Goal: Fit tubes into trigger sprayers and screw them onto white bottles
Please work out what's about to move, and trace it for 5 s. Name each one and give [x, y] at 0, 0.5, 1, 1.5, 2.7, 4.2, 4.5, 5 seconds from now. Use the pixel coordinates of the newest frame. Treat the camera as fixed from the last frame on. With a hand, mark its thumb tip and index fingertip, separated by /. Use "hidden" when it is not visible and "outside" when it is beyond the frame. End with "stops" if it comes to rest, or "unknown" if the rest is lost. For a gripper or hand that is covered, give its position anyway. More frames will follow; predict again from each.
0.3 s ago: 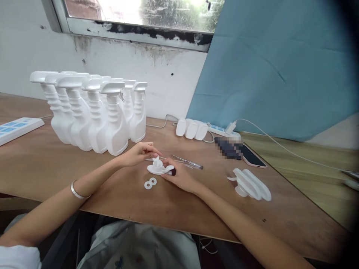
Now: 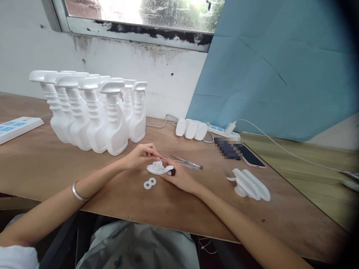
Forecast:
thin plastic dip tube: hidden hidden hidden hidden hidden [187, 156] [187, 160] [195, 156]
left hand: [160, 159]/[163, 159] [162, 165]/[160, 161] [161, 177]/[157, 170] [161, 177]/[157, 173] [159, 175]/[158, 171] [159, 169]/[164, 165] [160, 172]/[164, 167] [162, 173]/[164, 167]
right hand: [163, 174]/[160, 166] [162, 174]/[161, 162] [164, 174]/[162, 169] [164, 174]/[161, 171] [163, 172]/[162, 168] [186, 148]/[185, 153] [191, 147]/[179, 162] [173, 157]/[173, 156]

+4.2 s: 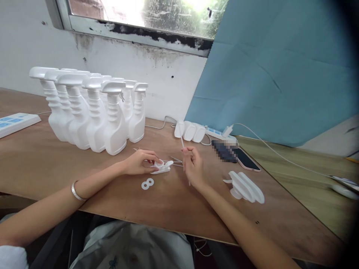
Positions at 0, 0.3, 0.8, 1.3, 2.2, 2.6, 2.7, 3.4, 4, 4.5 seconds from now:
thin plastic dip tube: [185, 157] [185, 161] [193, 157] [188, 176] [191, 172] [172, 162] [170, 162] [211, 150] [195, 143] [189, 137]
right hand: [184, 149]/[183, 154] [189, 149]/[177, 163] [172, 158]/[172, 157] [178, 156]/[177, 156] [183, 153]/[177, 150] [178, 162]/[170, 158] [181, 164]/[170, 160] [192, 145]/[180, 153] [168, 159]/[169, 156] [166, 162]/[166, 158]

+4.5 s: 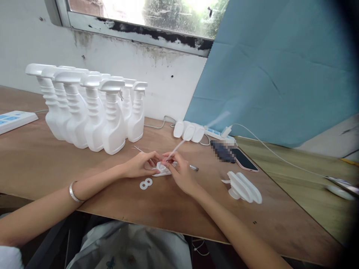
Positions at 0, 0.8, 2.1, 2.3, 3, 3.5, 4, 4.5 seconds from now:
white trigger sprayer head: [162, 170] [161, 171] [166, 160] [169, 156] [204, 141] [206, 143] [205, 144] [215, 143]
white plastic bottle: [178, 129] [178, 129] [178, 129] [178, 129] [181, 129] [180, 128] [180, 126] [167, 114]
thin plastic dip tube: [188, 137] [157, 134] [153, 119] [155, 117] [202, 112] [200, 116] [200, 119] [202, 121]
left hand: [159, 172]/[162, 163] [160, 174]/[159, 167] [159, 160]/[157, 155] [162, 155]/[156, 154] [184, 130]/[180, 122] [179, 130]/[177, 120] [183, 130]/[178, 122] [164, 118]/[161, 107]
right hand: [165, 162]/[164, 158] [162, 162]/[166, 167] [165, 162]/[170, 159] [169, 158]/[173, 155] [209, 144]/[210, 143] [209, 144]/[212, 143] [208, 144]/[211, 143] [220, 141]/[216, 140]

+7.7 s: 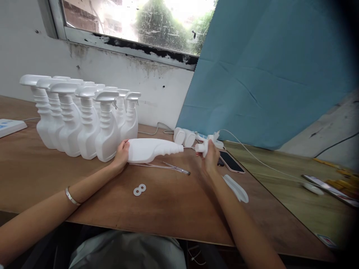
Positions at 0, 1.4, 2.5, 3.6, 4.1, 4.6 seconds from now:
white trigger sprayer head: [206, 146] [187, 151] [184, 154] [198, 137] [154, 100] [142, 100]
white plastic bottle: [150, 149] [147, 152] [147, 152] [156, 150] [148, 135] [136, 135]
left hand: [129, 142]/[131, 142] [132, 145]/[132, 143] [132, 145]/[130, 141] [138, 146]/[141, 148] [141, 162]/[142, 158] [144, 164]/[142, 164]
right hand: [211, 139]/[204, 142] [178, 155]/[182, 150] [176, 155]/[177, 150] [184, 135]/[183, 133] [146, 105]/[153, 108] [133, 104]/[143, 106]

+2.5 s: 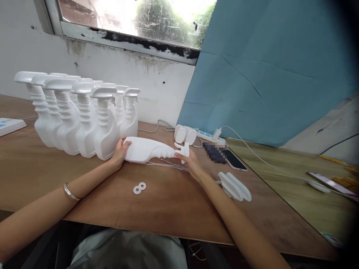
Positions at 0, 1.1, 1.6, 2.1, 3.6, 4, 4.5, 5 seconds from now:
white trigger sprayer head: [185, 152] [199, 134] [154, 96] [141, 96] stops
white trigger sprayer head: [230, 187] [230, 187] [230, 187] [230, 187] [195, 180] [148, 170] [151, 168] [153, 168]
white plastic bottle: [147, 150] [156, 148] [146, 133] [135, 132] stops
white ring washer: [142, 186] [142, 186] [142, 186] [142, 186] [149, 172] [148, 164] hidden hidden
left hand: [131, 142]/[130, 139] [137, 144]/[140, 146] [141, 160]/[142, 156] [143, 162]/[142, 162] [150, 173]/[149, 171] [149, 163]/[148, 163] [150, 168]/[150, 162] [152, 173]/[151, 168]
right hand: [176, 153]/[177, 148] [184, 132]/[183, 130] [145, 102]/[152, 105] [131, 101]/[142, 103] [198, 177]/[200, 177] [155, 171]/[156, 169] [157, 171]/[160, 168] [161, 173]/[158, 164]

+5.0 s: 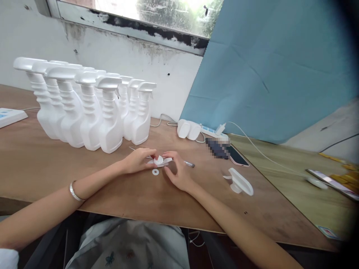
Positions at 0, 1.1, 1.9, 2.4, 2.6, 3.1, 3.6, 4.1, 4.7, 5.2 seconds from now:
thin plastic dip tube: hidden hidden hidden hidden [168, 158] [193, 130] [179, 123] [174, 124] [159, 140] [158, 132]
right hand: [167, 167]/[163, 158] [160, 169]/[158, 165] [164, 170]/[163, 157] [172, 160]/[168, 161] [175, 158]/[172, 160] [170, 152]/[170, 153] [163, 153]/[162, 153] [162, 155]/[159, 155] [160, 157]/[158, 160] [165, 156]/[164, 151]

